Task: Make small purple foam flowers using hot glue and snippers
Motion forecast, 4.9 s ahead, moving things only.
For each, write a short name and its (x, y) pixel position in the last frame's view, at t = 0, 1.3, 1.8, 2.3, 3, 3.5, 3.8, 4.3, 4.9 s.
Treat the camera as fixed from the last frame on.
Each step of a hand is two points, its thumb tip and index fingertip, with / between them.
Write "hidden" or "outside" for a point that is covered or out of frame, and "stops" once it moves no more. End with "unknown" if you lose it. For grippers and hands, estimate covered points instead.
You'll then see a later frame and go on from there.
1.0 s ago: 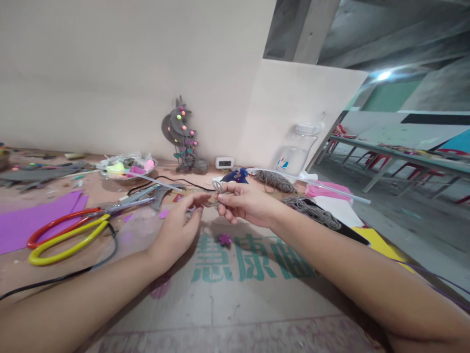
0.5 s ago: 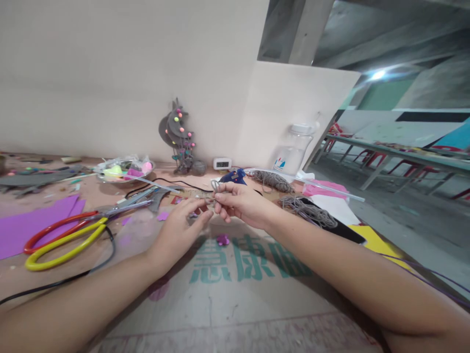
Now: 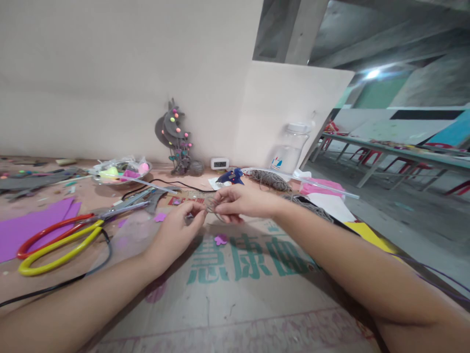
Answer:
blue hot glue gun: (232, 176) (232, 176) (232, 176) (232, 176) (232, 176) (237, 179) (239, 167) (242, 156) (245, 183)
small pink thread snippers: (214, 206) (227, 205) stops
left hand: (204, 211)/(207, 216) (204, 207)/(203, 212) (207, 208)/(209, 213) (206, 205)/(209, 210) (207, 213)/(210, 214) (210, 219)/(214, 223) (212, 227)/(218, 228) (210, 228)/(219, 227) (220, 240)/(223, 233)
right hand: (217, 211)/(219, 213) (233, 184)/(223, 185) (205, 212)/(193, 207) (240, 165)/(237, 163) (254, 164)/(252, 164) (244, 183)/(248, 189) (244, 180)/(242, 178) (241, 171)/(247, 169) (244, 193)/(246, 198)

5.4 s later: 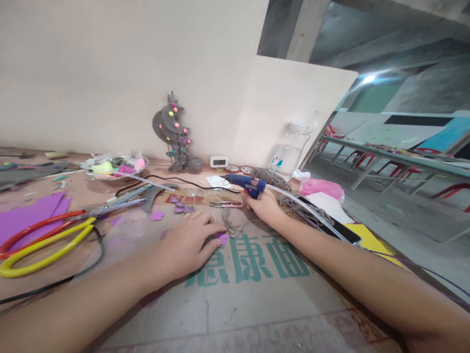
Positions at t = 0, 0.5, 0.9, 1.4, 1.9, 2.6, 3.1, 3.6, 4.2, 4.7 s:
blue hot glue gun: (248, 183) (262, 168) (259, 191) (265, 169) (244, 193) (266, 170) (248, 204) (241, 207) stops
small purple foam flower: (222, 238) (202, 208) (207, 209) (208, 210) (209, 212) (210, 212) (203, 204) stops
left hand: (221, 238)/(227, 232) (203, 204)/(200, 210) (206, 209)/(205, 213) (206, 209)/(205, 213) (206, 211)/(205, 215) (209, 211)/(206, 217) (202, 205)/(201, 209) stops
right hand: (243, 193)/(247, 200) (253, 179)/(252, 182) (247, 203)/(246, 204) (252, 181)/(250, 181) (237, 202)/(237, 205) (253, 181)/(250, 183) (242, 209)/(235, 212) (235, 214)/(236, 223) stops

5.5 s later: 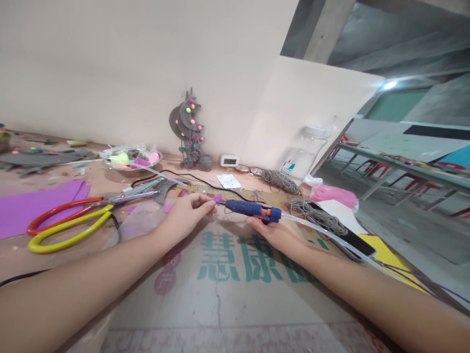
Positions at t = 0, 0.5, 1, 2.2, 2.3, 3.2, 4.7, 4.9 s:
blue hot glue gun: (252, 209) (252, 208) (252, 207) (252, 210) (252, 210) (253, 209) (249, 173) (250, 173)
right hand: (246, 216)/(247, 222) (247, 215)/(248, 220) (248, 213)/(248, 217) (246, 217)/(245, 217) (246, 218)/(246, 219) (246, 217)/(247, 219) (254, 178)/(255, 176) (257, 188)/(258, 178)

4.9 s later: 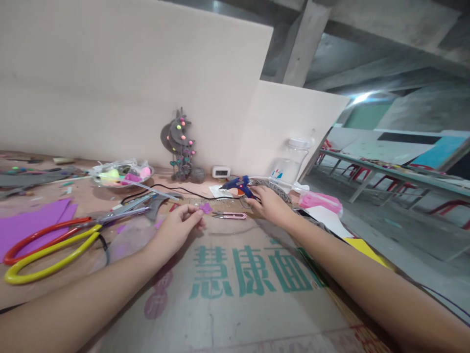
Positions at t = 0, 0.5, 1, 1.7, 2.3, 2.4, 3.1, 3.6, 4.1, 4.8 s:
small purple foam flower: (206, 209) (207, 212) (211, 215) (213, 217) (214, 219) (214, 220) (212, 218) (212, 221) (216, 229) (214, 224)
left hand: (208, 211)/(203, 217) (208, 214)/(206, 219) (209, 217)/(208, 225) (212, 224)/(210, 231) (213, 229)/(212, 235) (214, 229)/(212, 236) (209, 223)/(208, 230) (210, 227)/(207, 233) (212, 234)/(212, 240) (211, 228)/(210, 235)
right hand: (247, 199)/(248, 189) (224, 228)/(224, 232) (228, 217)/(227, 218) (219, 224)/(216, 227) (219, 221)/(219, 226) (219, 222)/(219, 226) (220, 224)/(219, 227) (224, 221)/(223, 222) (226, 225)/(218, 225) (221, 229)/(219, 232)

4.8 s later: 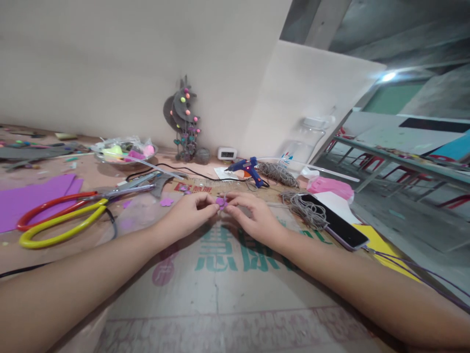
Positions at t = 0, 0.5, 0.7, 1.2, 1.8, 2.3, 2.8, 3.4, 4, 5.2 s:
left hand: (218, 207)/(216, 214) (218, 209)/(219, 215) (219, 205)/(221, 199) (220, 209)/(226, 205) (220, 209)/(225, 207) (221, 211)/(225, 203) (222, 213)/(230, 204) (218, 198)/(219, 205) (217, 205)/(220, 207) (224, 211)/(218, 222)
right hand: (228, 208)/(226, 211) (228, 205)/(227, 213) (229, 202)/(228, 210) (229, 205)/(227, 212) (229, 205)/(227, 213) (234, 200)/(230, 208) (230, 201)/(230, 209) (228, 203)/(228, 213) (229, 202)/(230, 211) (232, 204)/(233, 214)

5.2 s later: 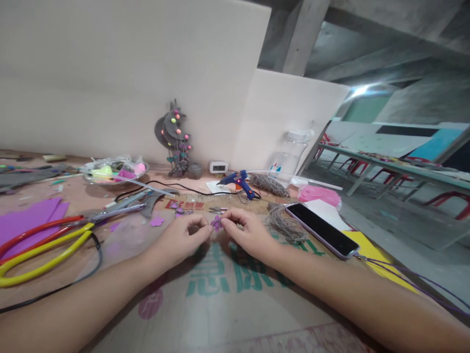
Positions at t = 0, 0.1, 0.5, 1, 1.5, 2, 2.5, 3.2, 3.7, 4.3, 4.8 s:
small purple foam flower: (217, 223) (217, 223) (214, 226) (216, 221) (205, 208) (184, 196) (205, 207) (217, 223) stops
loose bundle of grey twine: (285, 223) (285, 223) (285, 223) (285, 223) (287, 224) (299, 214) (301, 225) stops
left hand: (214, 229)/(208, 241) (214, 227)/(213, 229) (214, 224)/(214, 231) (213, 223)/(211, 234) (207, 210)/(205, 216) (188, 197)/(183, 208) (205, 210)/(201, 220) (213, 225)/(216, 231) (215, 231)/(218, 238) (220, 236)/(221, 234) (207, 227)/(216, 224)
right hand: (222, 221)/(223, 231) (222, 222)/(222, 231) (220, 223)/(220, 233) (223, 217)/(221, 230) (283, 226)/(271, 203) (290, 204)/(283, 207) (278, 204)/(272, 202) (232, 221)/(224, 220) (224, 225)/(222, 233) (227, 221)/(227, 231) (224, 222)/(227, 234)

